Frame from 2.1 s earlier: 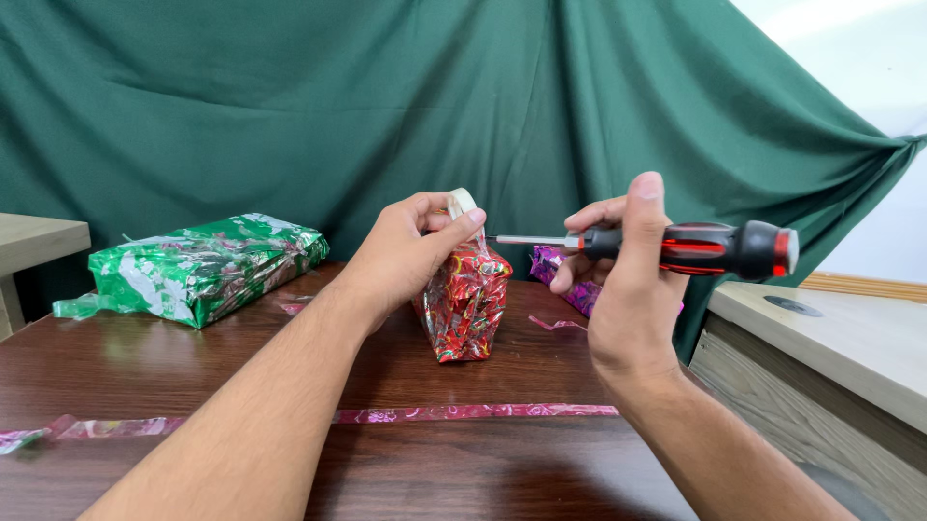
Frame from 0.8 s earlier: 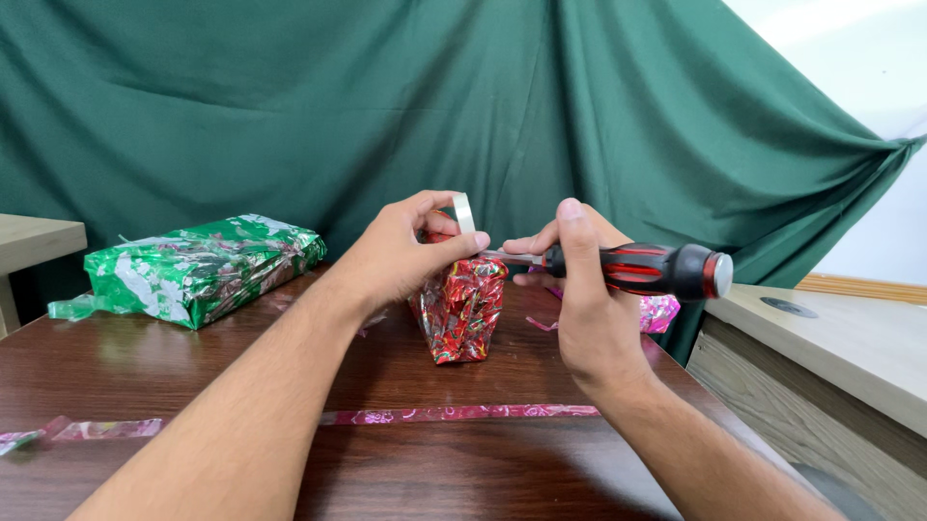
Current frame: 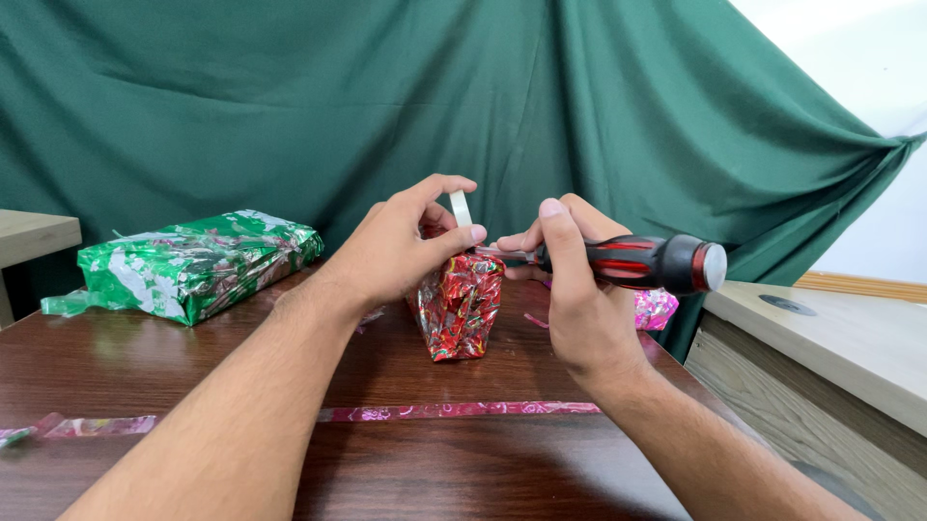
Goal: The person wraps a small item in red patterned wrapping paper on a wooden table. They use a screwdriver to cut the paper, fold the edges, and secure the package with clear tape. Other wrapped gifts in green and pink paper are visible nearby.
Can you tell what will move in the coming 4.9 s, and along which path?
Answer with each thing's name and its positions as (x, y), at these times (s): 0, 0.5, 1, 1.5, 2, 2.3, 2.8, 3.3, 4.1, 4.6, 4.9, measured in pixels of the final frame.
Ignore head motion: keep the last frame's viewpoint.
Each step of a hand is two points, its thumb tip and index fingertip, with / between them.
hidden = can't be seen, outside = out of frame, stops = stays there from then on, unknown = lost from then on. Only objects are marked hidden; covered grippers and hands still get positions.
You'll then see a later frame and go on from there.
red and black screwdriver: (608, 260) (608, 260) (605, 248) (606, 240) (641, 256) (646, 254) (650, 253) (636, 248) (628, 241) (621, 221) (623, 211)
left hand: (478, 240)/(468, 190) (475, 237)/(470, 190) (477, 222)/(458, 195) (476, 219)/(453, 201) (480, 221)/(458, 194) (478, 222)/(458, 193) (478, 220)/(456, 191) (487, 237)/(464, 196) (478, 233)/(447, 189) (482, 229)/(460, 206) (477, 231)/(456, 211)
right hand: (553, 204)/(531, 253) (550, 205)/(534, 253) (547, 197)/(527, 244) (553, 194)/(531, 239) (602, 194)/(552, 240) (610, 190)/(563, 237) (621, 188)/(565, 234) (598, 186)/(556, 242) (583, 179)/(549, 242) (569, 172)/(549, 230) (567, 173)/(548, 224)

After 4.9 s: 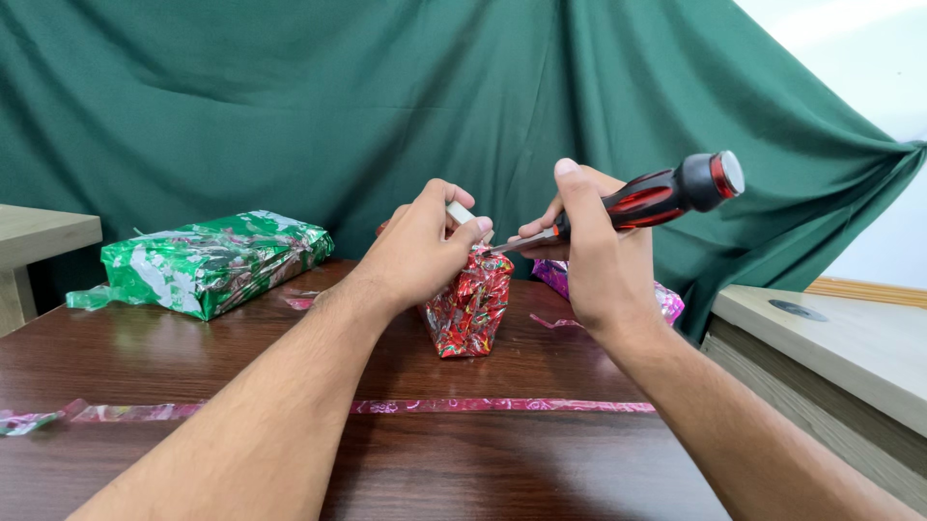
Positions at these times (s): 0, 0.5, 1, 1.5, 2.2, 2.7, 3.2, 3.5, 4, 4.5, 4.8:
red patterned wrapped gift: (466, 300) (466, 300) (466, 300) (466, 300) (466, 300) (466, 300) (466, 300) (466, 300) (466, 300) (456, 273) (450, 238)
red and black screwdriver: (626, 207) (631, 208) (635, 225) (658, 229) (610, 236) (576, 254) (604, 236) (559, 256) (548, 283) (536, 310) (529, 327)
left hand: (480, 227)/(459, 209) (444, 211)/(444, 224) (444, 213)/(441, 229) (512, 247)/(497, 247) (506, 236)/(498, 248) (496, 233)/(489, 238) (451, 193)/(468, 214) (420, 169)/(423, 217) (510, 278)/(458, 212) (500, 292)/(472, 228) (470, 245)/(455, 200)
right hand: (570, 169)/(550, 220) (572, 171)/(552, 221) (587, 173)/(555, 224) (640, 174)/(591, 220) (568, 197)/(563, 225) (525, 232)/(529, 262) (579, 201)/(571, 228) (541, 261)/(568, 222) (517, 315)/(502, 286) (507, 310)/(507, 295) (501, 257)/(494, 265)

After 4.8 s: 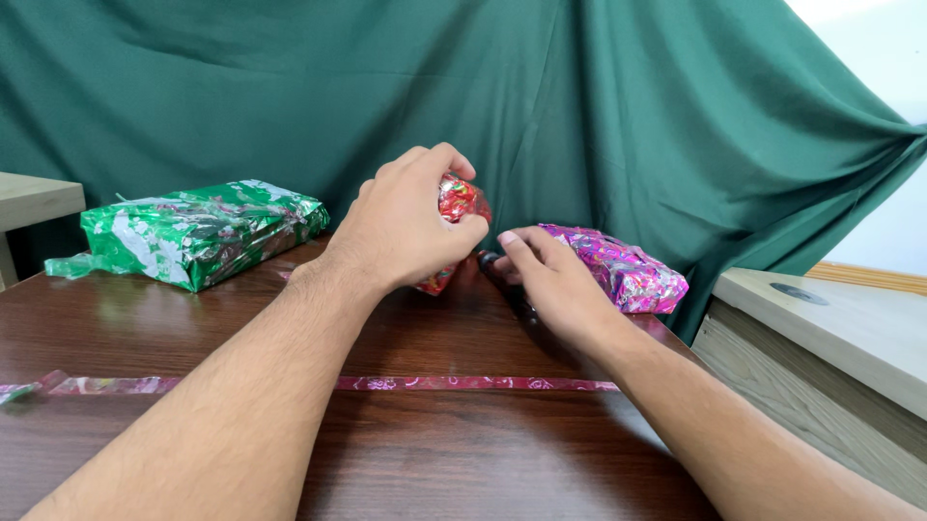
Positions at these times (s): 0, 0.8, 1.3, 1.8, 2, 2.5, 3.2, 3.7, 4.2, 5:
red patterned wrapped gift: (458, 211) (459, 169) (486, 166) (497, 134) (475, 127) (469, 133) (441, 164) (440, 260) (427, 243) (492, 136)
left hand: (475, 224)/(460, 177) (527, 253)/(584, 114) (490, 181)/(431, 90) (477, 158)/(434, 129) (443, 124)/(457, 153) (468, 145)/(416, 139) (447, 133)/(471, 171) (428, 225)/(427, 238) (407, 201)/(416, 213) (447, 144)/(434, 93)
right hand: (506, 238)/(498, 246) (544, 184)/(493, 192) (541, 196)/(511, 187) (517, 213)/(513, 187) (528, 207)/(509, 187) (523, 210)/(479, 220) (521, 212)/(493, 222) (531, 310)/(514, 285) (514, 309)/(505, 278) (520, 207)/(514, 178)

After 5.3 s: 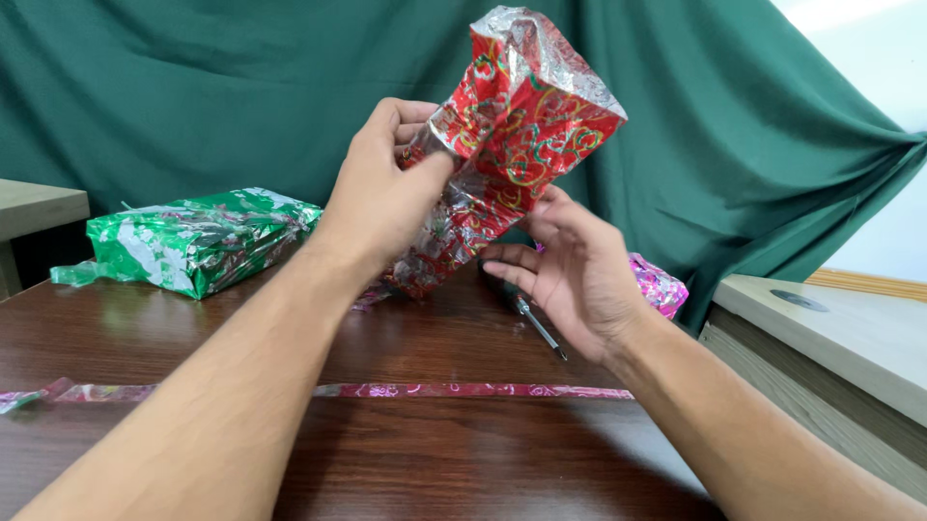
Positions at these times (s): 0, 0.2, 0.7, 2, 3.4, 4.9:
red patterned wrapped gift: (492, 151) (486, 155) (471, 160) (484, 185) (481, 209) (487, 187)
left hand: (451, 153)/(444, 118) (425, 125)/(435, 123) (414, 112)/(426, 123) (500, 161)/(462, 127) (485, 197)/(456, 159) (472, 265)/(456, 122)
right hand: (543, 202)/(510, 180) (542, 197)/(505, 177) (531, 200)/(500, 176) (529, 197)/(488, 178) (503, 216)/(465, 205) (513, 207)/(492, 196)

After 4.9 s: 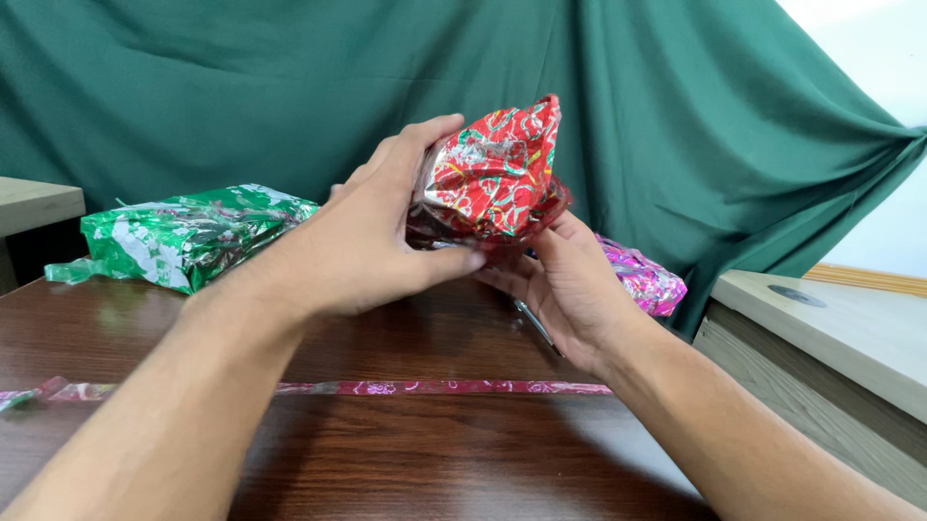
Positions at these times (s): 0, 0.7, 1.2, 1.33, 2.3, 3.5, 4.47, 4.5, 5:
red patterned wrapped gift: (487, 181) (457, 155) (446, 154) (440, 157) (440, 165) (439, 326) (431, 371) stops
left hand: (471, 260)/(455, 115) (462, 185)/(424, 97) (438, 104)/(417, 126) (382, 59)/(412, 91) (393, 62)/(452, 97) (458, 361)/(449, 332) (453, 270)/(447, 290) (452, 265)/(449, 284) (429, 249)/(426, 260)
right hand: (513, 201)/(491, 191) (505, 193)/(501, 169) (488, 177)/(483, 179) (492, 176)/(479, 170) (497, 181)/(489, 191) (473, 357)/(468, 309) (443, 298)/(426, 266) (445, 292)/(425, 260) (417, 257)/(407, 229)

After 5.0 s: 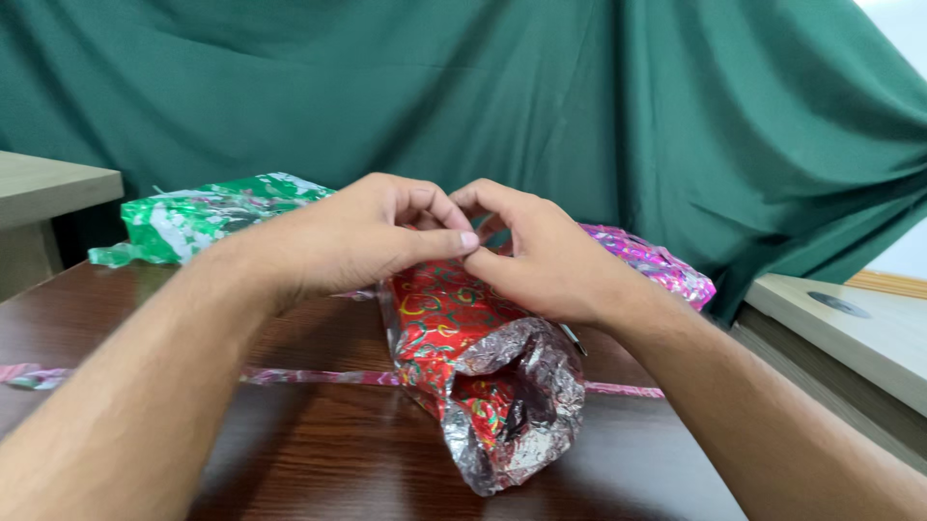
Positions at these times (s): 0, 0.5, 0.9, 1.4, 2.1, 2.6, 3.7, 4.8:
roll of clear tape: hidden hidden (209, 190) (112, 189) (81, 189) (91, 197) hidden hidden
left hand: (473, 245)/(468, 256) (366, 219)/(357, 231) (253, 214)/(259, 224) (178, 200)/(160, 227) (148, 201)/(134, 231) (139, 219)/(135, 240) outside outside
right hand: (459, 253)/(448, 225) (353, 240)/(337, 201) (242, 235)/(216, 187) (161, 240)/(123, 182) (126, 246)/(88, 192) (130, 246)/(85, 182) (89, 254)/(40, 151) (75, 255)/(25, 149)

